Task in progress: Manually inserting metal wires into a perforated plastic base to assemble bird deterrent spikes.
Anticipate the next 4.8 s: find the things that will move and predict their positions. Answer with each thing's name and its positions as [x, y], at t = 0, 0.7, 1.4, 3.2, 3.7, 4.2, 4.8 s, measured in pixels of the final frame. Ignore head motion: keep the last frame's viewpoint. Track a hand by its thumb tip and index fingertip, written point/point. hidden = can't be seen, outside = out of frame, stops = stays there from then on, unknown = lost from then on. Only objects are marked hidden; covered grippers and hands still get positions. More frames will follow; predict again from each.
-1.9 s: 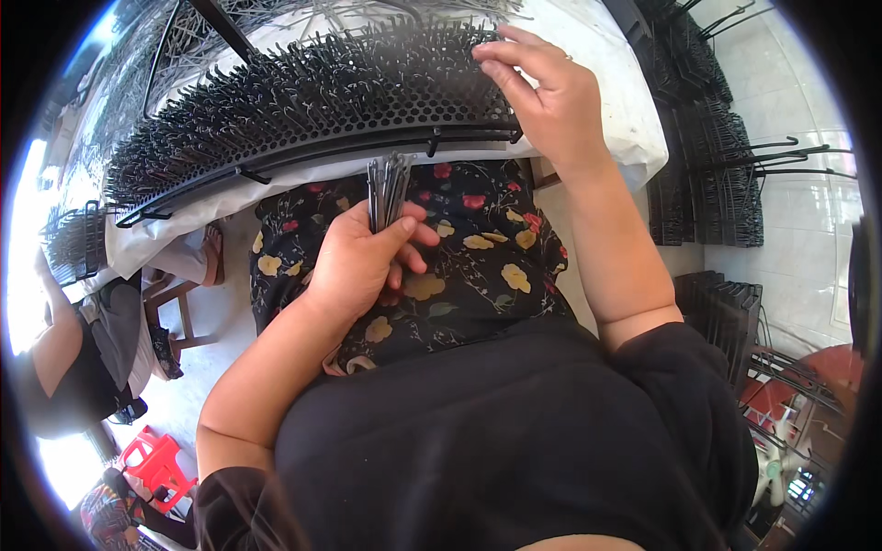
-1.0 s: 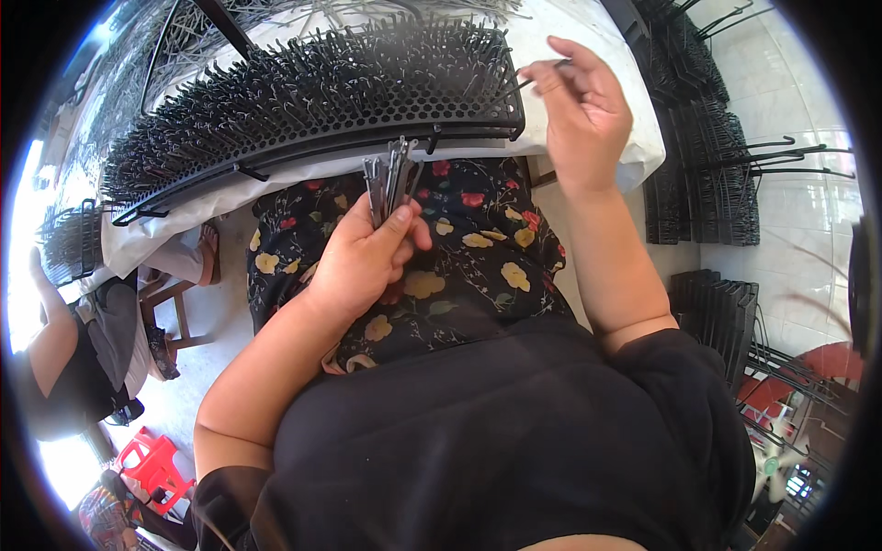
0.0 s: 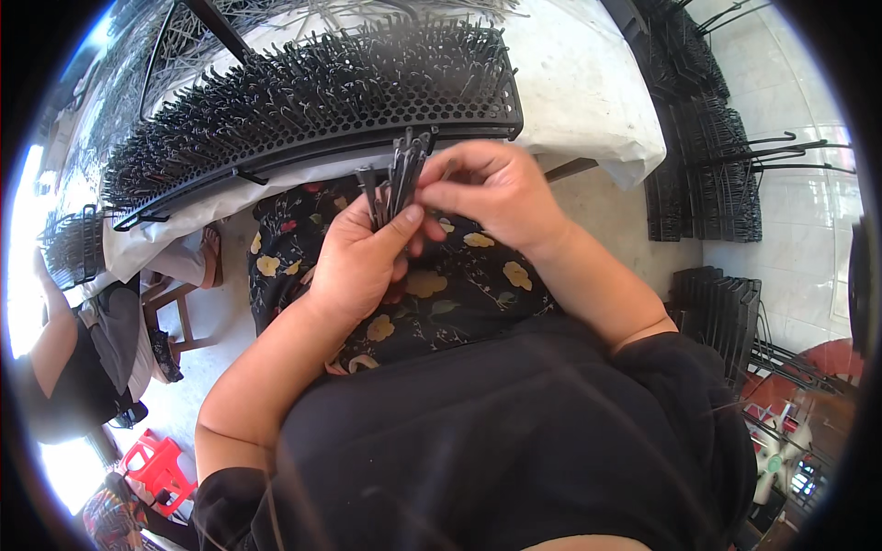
bundle of metal wires: [397, 183] [388, 180] [361, 178] [352, 179] [354, 179] [362, 180] [382, 184]
left hand: [414, 206]/[425, 205] [401, 207]/[412, 205] [381, 197]/[387, 200] [374, 195]/[382, 194] [375, 196]/[383, 195] [378, 197]/[391, 196] [394, 204]/[404, 204]
right hand: [429, 193]/[423, 183] [486, 98]/[485, 78] [406, 66]/[402, 42] [413, 72]/[405, 37] [403, 73]/[388, 55] [414, 129]/[413, 113] [457, 63]/[475, 36]

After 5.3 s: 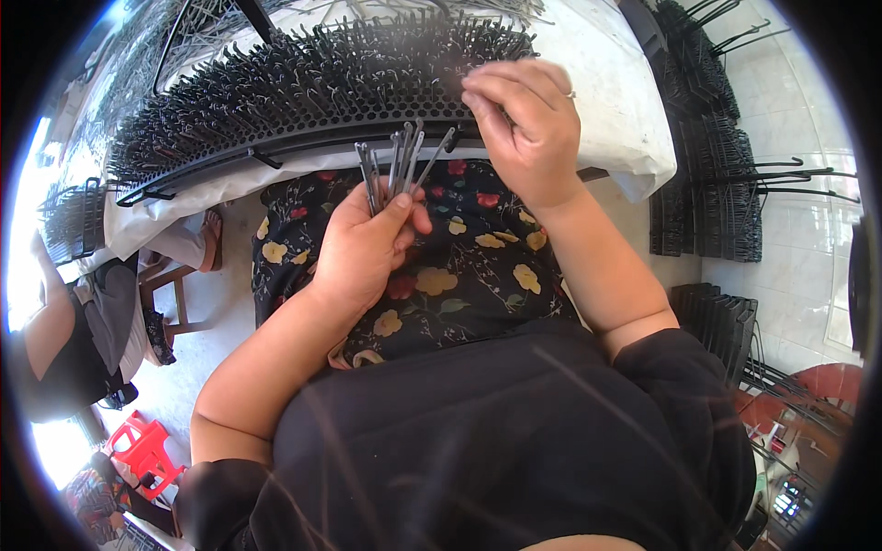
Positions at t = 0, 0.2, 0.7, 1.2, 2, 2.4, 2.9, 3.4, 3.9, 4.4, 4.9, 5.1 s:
bundle of metal wires: [394, 171] [394, 171] [398, 178] [395, 175] [391, 174] [383, 170] [393, 174] [415, 184] [412, 180] stops
single metal wire: [433, 161] [432, 172] [507, 69] hidden hidden hidden hidden hidden hidden hidden hidden hidden
single metal wire: hidden hidden hidden hidden hidden hidden hidden [466, 165] [516, 105] hidden hidden hidden
single metal wire: hidden hidden hidden hidden hidden hidden hidden hidden hidden [447, 161] [466, 158] [544, 74]
left hand: [406, 194]/[416, 195] [405, 192]/[415, 192] [412, 198]/[422, 194] [409, 196]/[418, 191] [404, 192]/[414, 190] [395, 187]/[405, 184] [405, 193]/[413, 192] [432, 201]/[438, 204] [426, 200]/[425, 206] [423, 201]/[422, 207] [428, 203]/[435, 205] [422, 202]/[435, 196]
right hand: [475, 90]/[474, 83] [443, 151]/[447, 123] [502, 64]/[529, 57] [488, 66]/[489, 50] [473, 66]/[457, 46] [465, 150]/[453, 118] [511, 153]/[515, 128] [471, 157]/[461, 154] [519, 97]/[557, 65] [510, 78]/[513, 68] [459, 158]/[454, 140] [531, 74]/[573, 47]

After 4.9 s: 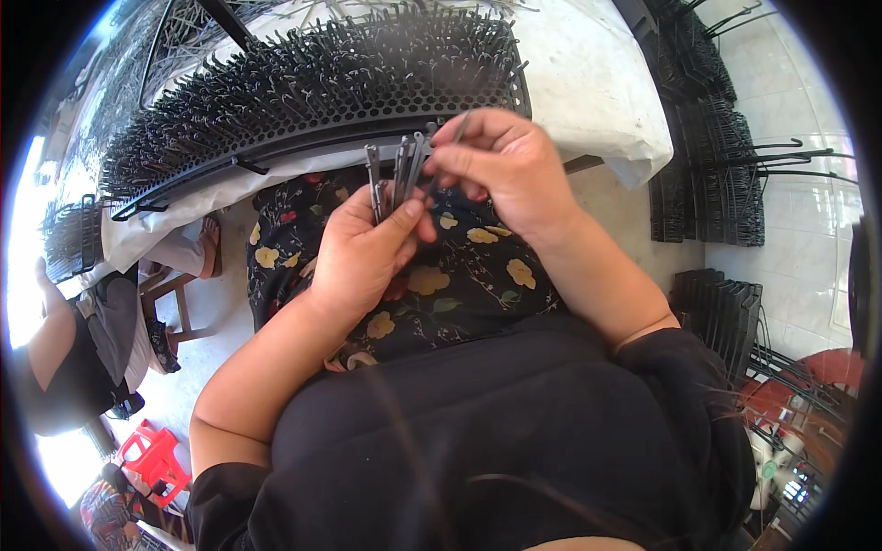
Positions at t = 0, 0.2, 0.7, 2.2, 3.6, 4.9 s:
bundle of metal wires: [397, 182] [393, 177] [392, 176] [399, 178] [395, 178] [352, 179]
single metal wire: [449, 152] [526, 60] [486, 50] hidden hidden hidden
left hand: [414, 199]/[421, 201] [409, 198]/[422, 192] [407, 195]/[421, 191] [413, 196]/[431, 196] [406, 201]/[415, 203] [373, 194]/[380, 193]
right hand: [442, 151]/[437, 134] [512, 60]/[554, 29] [493, 47]/[499, 8] [436, 173]/[433, 158] [563, 59]/[596, 37] [403, 71]/[415, 45]

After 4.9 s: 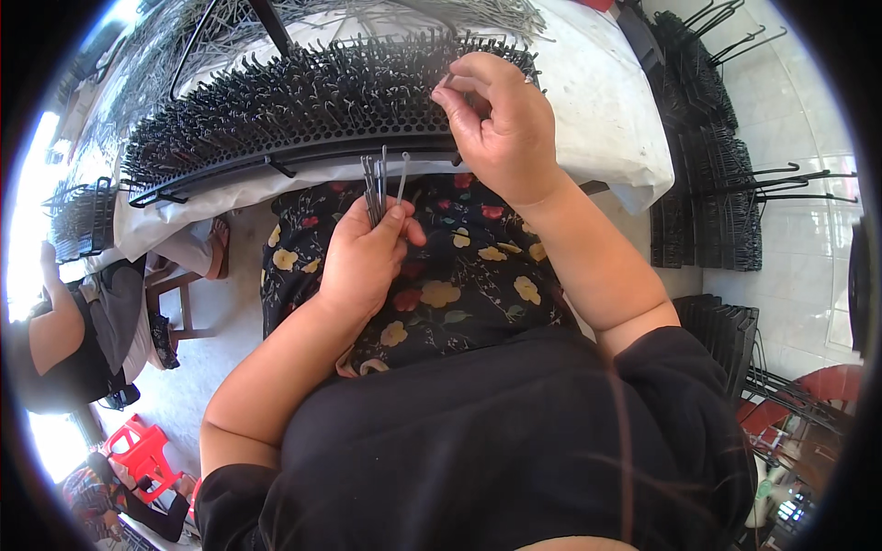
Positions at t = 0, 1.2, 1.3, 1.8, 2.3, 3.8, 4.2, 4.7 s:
bundle of metal wires: [379, 190] [399, 189] [398, 189] [414, 199] [423, 208] [428, 192] stops
single metal wire: hidden hidden hidden hidden hidden [447, 175] [502, 115] [476, 92]
left hand: [398, 207]/[404, 206] [414, 209]/[436, 212] [415, 209]/[438, 212] [429, 219]/[453, 222] [436, 227]/[463, 230] [441, 232]/[462, 235] stops
right hand: [438, 94]/[454, 72] [441, 97]/[447, 92] [435, 128]/[437, 115] [483, 72]/[498, 63] [433, 170]/[426, 160] [478, 93]/[479, 81] [519, 86]/[535, 70] [482, 90]/[485, 70]

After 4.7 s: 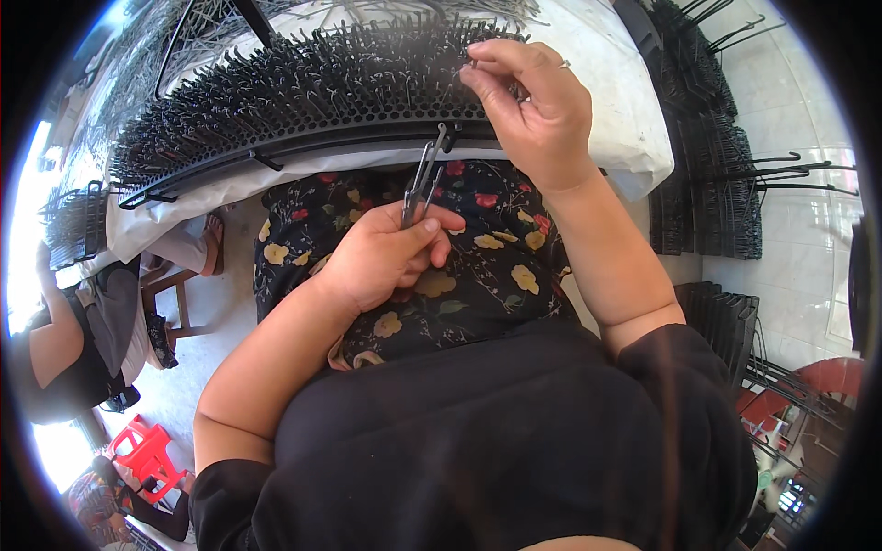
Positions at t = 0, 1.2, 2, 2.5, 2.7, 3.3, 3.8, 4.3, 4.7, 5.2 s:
bundle of metal wires: [419, 186] [418, 200] [423, 214] [421, 211] [417, 218] [420, 214] [420, 211] [417, 211] [425, 215] [469, 170]
left hand: [435, 224]/[457, 226] [436, 227]/[460, 230] [441, 235]/[464, 235] [441, 231]/[464, 234] [442, 235]/[465, 239] [442, 229]/[464, 238] [442, 231]/[466, 234] [441, 225]/[466, 234] [448, 233]/[452, 254] [446, 222]/[453, 215]
right hand: [472, 73]/[474, 51] [490, 89]/[491, 81] [517, 74]/[530, 57] [489, 109]/[496, 100] [435, 209]/[434, 190] [550, 73]/[576, 66] [532, 75]/[549, 57] [467, 157]/[467, 121] [431, 224]/[412, 203] [511, 130]/[507, 108]

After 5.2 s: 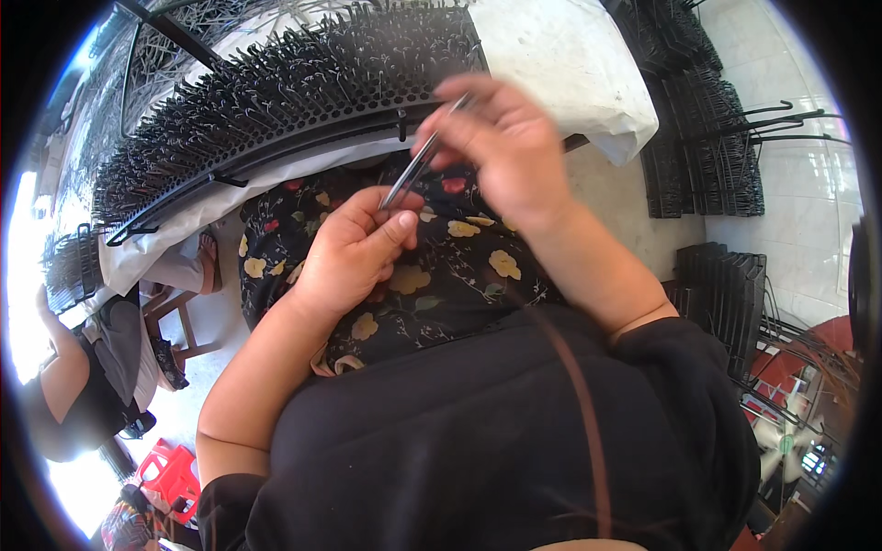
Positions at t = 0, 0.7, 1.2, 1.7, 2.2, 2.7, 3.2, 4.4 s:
black perforated rack with hook handle: [292, 102] [292, 102] [292, 102] [292, 102] [292, 102] [292, 102] [234, 136] [300, 145]
bundle of metal wires: [420, 157] [510, 56] [487, 55] hidden hidden hidden hidden hidden
left hand: [406, 215]/[416, 205] [415, 229]/[410, 212] [407, 223]/[393, 196] [402, 223]/[385, 185] [406, 228]/[393, 200] [385, 218]/[370, 192] [96, 309]/[92, 308] [130, 483]/[128, 479]
right hand: [456, 108]/[450, 85] [527, 34]/[524, 7] [495, 32]/[495, 2] [466, 45]/[457, 15] [471, 41]/[462, 23] [469, 15]/outside [159, 50]/[171, 51] [311, 20]/[289, 28]

